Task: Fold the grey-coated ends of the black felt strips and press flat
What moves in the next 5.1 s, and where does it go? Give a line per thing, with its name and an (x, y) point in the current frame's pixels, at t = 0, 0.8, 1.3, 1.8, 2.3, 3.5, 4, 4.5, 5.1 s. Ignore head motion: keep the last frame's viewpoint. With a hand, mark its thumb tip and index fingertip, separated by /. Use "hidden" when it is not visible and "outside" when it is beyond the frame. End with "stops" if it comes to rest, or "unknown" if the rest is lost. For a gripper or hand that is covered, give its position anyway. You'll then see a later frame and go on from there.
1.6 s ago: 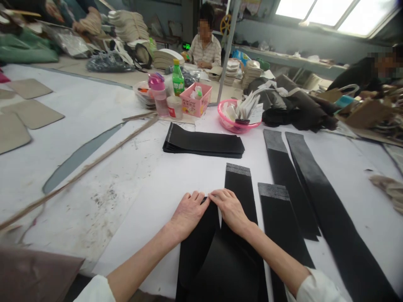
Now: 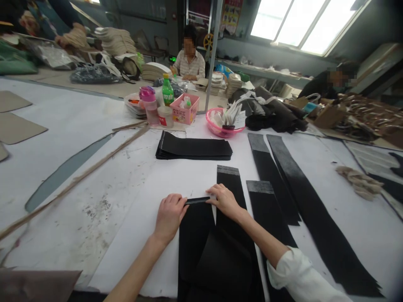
black felt strip with grey ends: (200, 250) (200, 253) (203, 257) (204, 265) (205, 267) (210, 276) stops
left hand: (187, 205)/(188, 201) (186, 203)/(186, 204) (186, 208)/(186, 207) (193, 214)/(194, 216) (193, 216)/(192, 220) (196, 222)/(203, 215) (197, 226)/(207, 215) (198, 224)/(205, 217) (200, 224)/(206, 220)
right hand: (208, 201)/(207, 193) (205, 205)/(208, 202) (209, 204)/(205, 205) (208, 209)/(205, 212) (212, 210)/(207, 210) (209, 218)/(206, 220) (208, 221)/(204, 225) stops

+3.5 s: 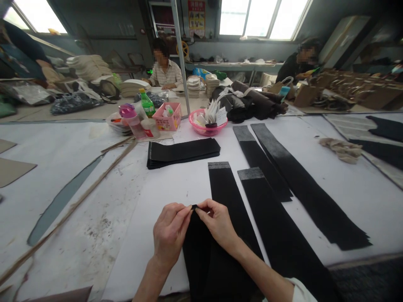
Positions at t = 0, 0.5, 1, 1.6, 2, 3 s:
left hand: (188, 215)/(192, 208) (190, 219)/(196, 207) (190, 217)/(196, 210) (192, 217)/(197, 212) (191, 215)/(194, 212) (195, 206)/(200, 202)

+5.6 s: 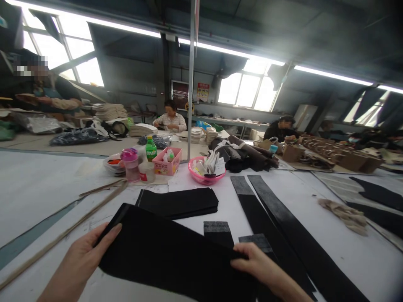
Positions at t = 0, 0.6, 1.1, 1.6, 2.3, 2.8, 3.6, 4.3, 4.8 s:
black felt strip with grey ends: (176, 253) (180, 201) (180, 201) (179, 200) (175, 202) hidden hidden hidden hidden
right hand: (231, 265)/(232, 264) (207, 185)/(209, 183) (207, 186)/(209, 184) (157, 211)/(159, 198) (146, 212)/(145, 204) (143, 213)/(143, 205) (143, 213)/(144, 207) (140, 219)/(145, 206) (147, 212)/(149, 207)

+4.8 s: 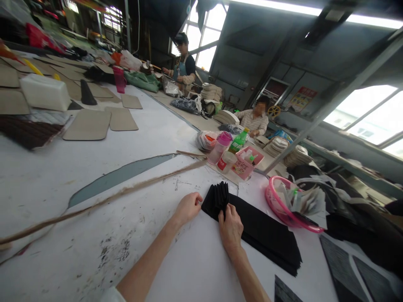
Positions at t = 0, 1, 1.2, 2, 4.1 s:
stack of folded black felt strips: (253, 229) (252, 229) (252, 229) (253, 227) (206, 221)
left hand: (196, 207)/(204, 203) (201, 203)/(207, 201) (201, 204)/(208, 200) (204, 198)/(209, 197) (161, 211)/(166, 199)
right hand: (223, 211)/(224, 204) (222, 211)/(223, 204) (222, 211)/(223, 205) (220, 211)/(222, 200) (228, 221)/(228, 210)

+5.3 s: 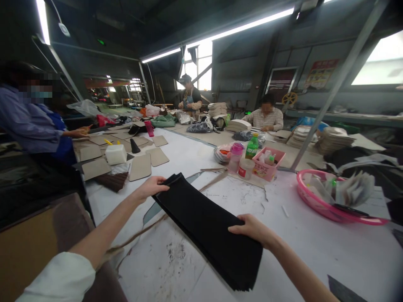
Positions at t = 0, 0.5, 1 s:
stack of folded black felt strips: (205, 228) (179, 212) (180, 210)
left hand: (171, 188)/(171, 184) (160, 185)/(155, 183) (156, 181)/(154, 180)
right hand: (230, 229)/(231, 230) (199, 216)/(206, 211) (200, 211)/(205, 212)

